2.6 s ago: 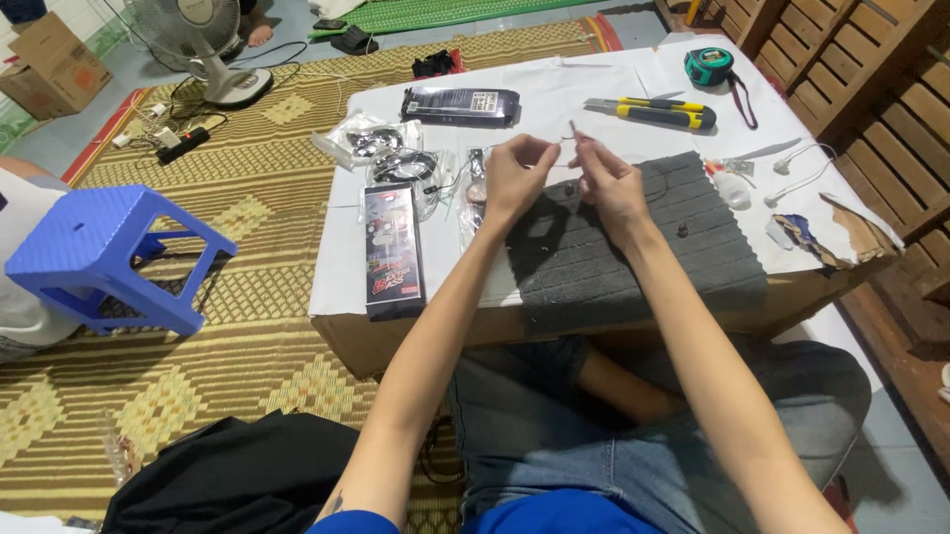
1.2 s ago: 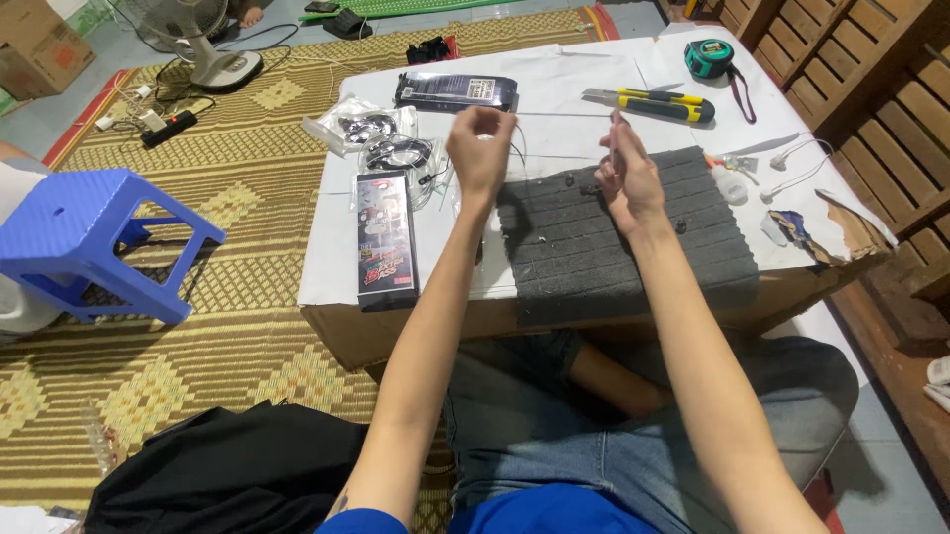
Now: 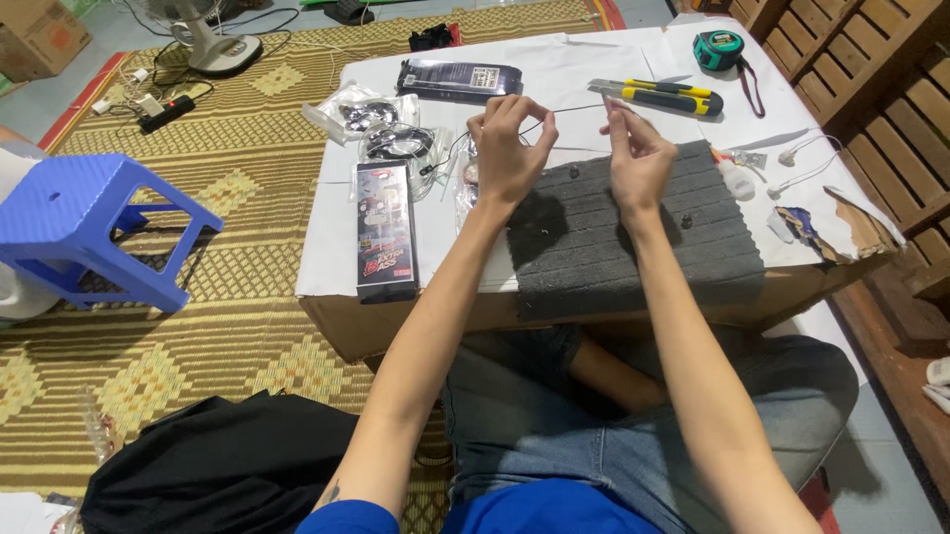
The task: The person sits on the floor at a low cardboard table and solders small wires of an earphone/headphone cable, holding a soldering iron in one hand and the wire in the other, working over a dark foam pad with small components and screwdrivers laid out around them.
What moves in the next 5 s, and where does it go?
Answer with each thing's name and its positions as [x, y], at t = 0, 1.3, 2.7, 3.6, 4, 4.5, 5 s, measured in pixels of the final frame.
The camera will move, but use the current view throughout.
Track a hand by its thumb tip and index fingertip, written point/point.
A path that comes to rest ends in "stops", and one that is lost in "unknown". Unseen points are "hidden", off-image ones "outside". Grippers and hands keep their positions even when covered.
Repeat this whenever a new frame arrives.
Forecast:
pink-handled small blade tool: [612, 110] [681, 190] [640, 106] [556, 131] [551, 136] [586, 118] [559, 133]
black earphone cable: [552, 113] [515, 139] [508, 129] [547, 130] stops
left hand: [555, 117]/[549, 122] [488, 106]/[488, 110] [491, 103]/[491, 107] [554, 135]/[553, 131] [550, 142]/[551, 140] [546, 140]/[545, 145] [559, 139]/[558, 149]
right hand: [608, 116]/[607, 101] [673, 208]/[685, 204] [630, 103]/[641, 110] [561, 141]/[548, 130] [558, 144]/[541, 134] [593, 123]/[568, 119] [565, 135]/[549, 139]

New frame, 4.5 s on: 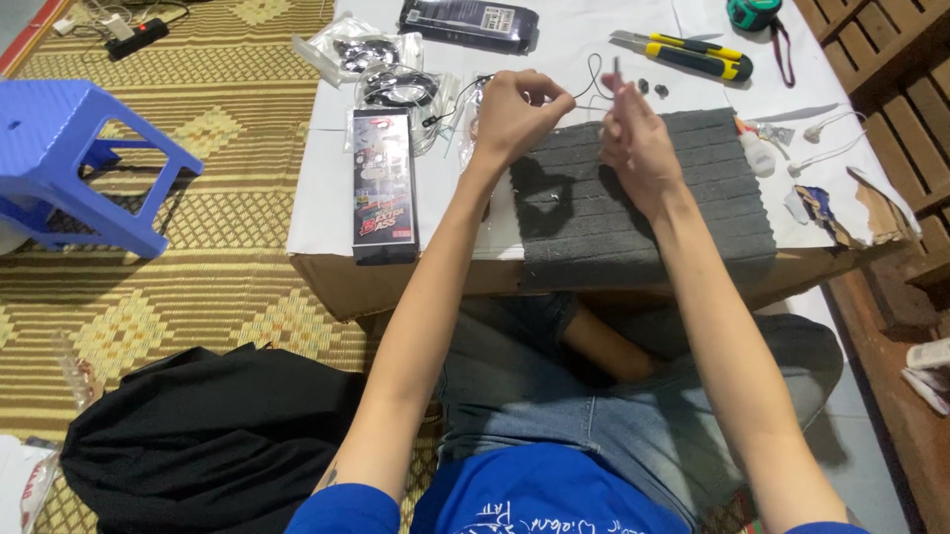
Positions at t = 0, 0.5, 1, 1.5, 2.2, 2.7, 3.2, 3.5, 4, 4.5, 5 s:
pink-handled small blade tool: [617, 82] [585, 96] [582, 99] [598, 88] [609, 83] [604, 85] [591, 92] [592, 92] [586, 98] [590, 93] [583, 107]
left hand: [568, 103]/[566, 108] [581, 102]/[578, 114] [579, 101]/[583, 100] [572, 95]/[573, 95] [570, 87]/[574, 92] [564, 83]/[564, 85] [592, 96]/[581, 82] [582, 101]/[573, 104] [583, 106]/[576, 102] [574, 105]/[573, 107] [570, 93]/[572, 85]
right hand: [625, 88]/[597, 80] [593, 99]/[571, 102] [592, 105]/[575, 99] [608, 94]/[590, 85] [617, 93]/[597, 84] [615, 94]/[597, 81] [602, 99]/[585, 97] [601, 100]/[584, 95] [597, 103]/[577, 111] [601, 98]/[581, 96] [587, 112]/[577, 118]

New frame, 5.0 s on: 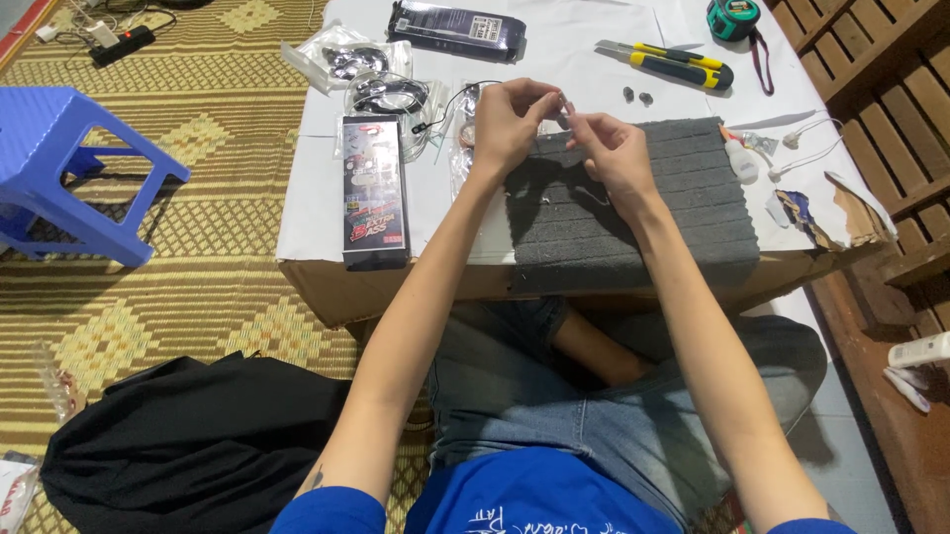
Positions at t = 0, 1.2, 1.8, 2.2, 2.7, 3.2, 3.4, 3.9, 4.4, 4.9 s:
right hand: [574, 120]/[565, 125] [596, 108]/[570, 138] [596, 107]/[572, 139] [595, 106]/[572, 138] [584, 118]/[566, 130] [580, 122]/[567, 121] [577, 121]/[563, 136] [572, 125]/[558, 133] [580, 122]/[564, 140] [584, 121]/[562, 140]

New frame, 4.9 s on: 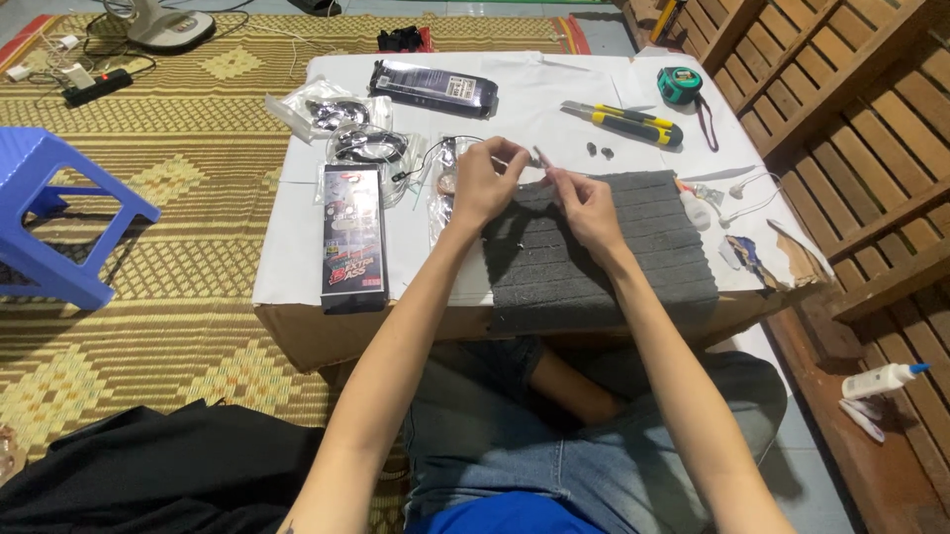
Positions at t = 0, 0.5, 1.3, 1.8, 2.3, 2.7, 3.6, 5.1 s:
pink-handled small blade tool: [546, 166] [548, 163] [546, 165] [545, 163] [549, 148] [549, 125] [551, 111] [534, 130]
black earphone cable: [525, 160] [527, 158] [527, 160] [526, 161] [523, 156] [522, 130] [524, 125] [516, 145]
left hand: [526, 153]/[524, 152] [528, 154]/[525, 154] [529, 154]/[526, 156] [525, 154]/[524, 156] [522, 152]/[518, 153] [525, 125]/[519, 128] [524, 119]/[521, 123] [516, 138]/[515, 143]
right hand: [555, 169]/[536, 185] [557, 166]/[538, 181] [557, 164]/[537, 187] [554, 169]/[538, 186] [564, 148]/[543, 175] [557, 130]/[546, 146] [562, 109]/[551, 146] [542, 131]/[539, 172]

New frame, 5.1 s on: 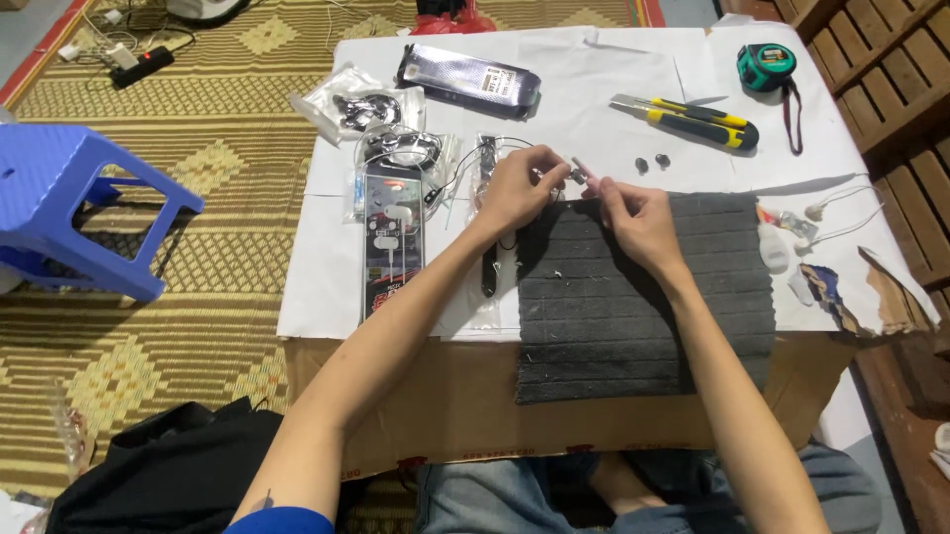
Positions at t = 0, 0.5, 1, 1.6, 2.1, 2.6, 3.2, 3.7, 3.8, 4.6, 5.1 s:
left hand: [565, 166]/[565, 170] [561, 163]/[561, 166] [565, 163]/[562, 168] [570, 170]/[570, 177] [573, 166]/[570, 176] [583, 177]/[577, 176] [579, 177]/[575, 175] [578, 176]/[573, 175] [576, 171]/[573, 170] [579, 164]/[574, 163] [582, 173]/[580, 170]
right hand: [597, 178]/[592, 225] [594, 180]/[593, 227] [596, 182]/[585, 216] [597, 181]/[592, 224] [600, 179]/[603, 234] [609, 175]/[600, 212] [612, 173]/[601, 210] [609, 167]/[606, 226] [607, 168]/[604, 227] [608, 169]/[595, 213] [617, 171]/[602, 213]

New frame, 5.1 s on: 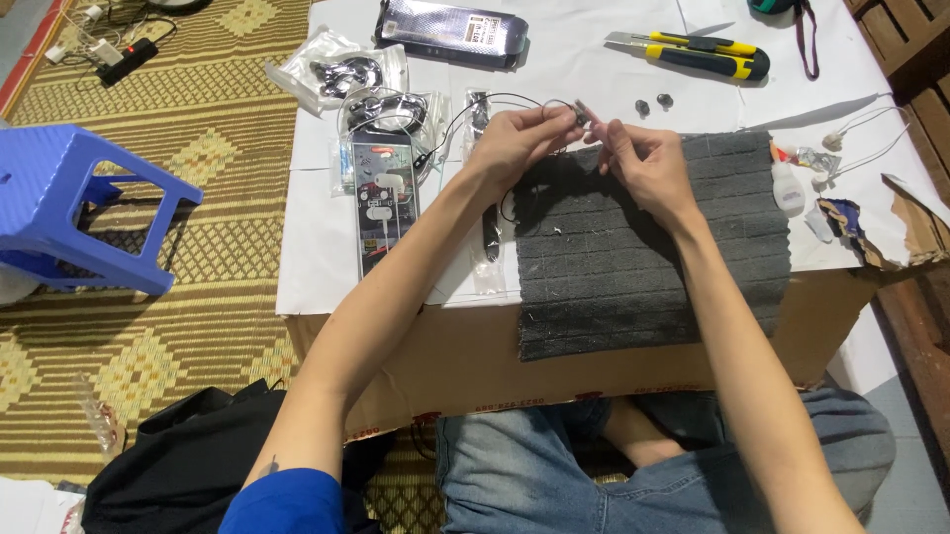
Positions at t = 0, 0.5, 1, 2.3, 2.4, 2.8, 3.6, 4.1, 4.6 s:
pink-handled small blade tool: [592, 120] [595, 117] [592, 116] [641, 86] [638, 89] [632, 91] [825, 78] [635, 91] [610, 87]
black earphone cable: [567, 110] [571, 109] [578, 103] [562, 121] [553, 121] [554, 130] [606, 144] [588, 145] [586, 130]
left hand: [575, 122]/[574, 119] [584, 122]/[580, 116] [578, 127]/[582, 104] [614, 247]/[630, 203] [603, 259]/[625, 212] [558, 164]/[528, 150] [453, 122]/[450, 122] [496, 115]/[495, 90] [566, 149]/[566, 112]
right hand: [611, 116]/[599, 164] [607, 111]/[600, 163] [598, 132]/[585, 123] [632, 107]/[619, 123] [629, 110]/[619, 129] [622, 113]/[615, 129] [819, 88]/[829, 73] [642, 85]/[596, 122] [608, 97]/[588, 134]

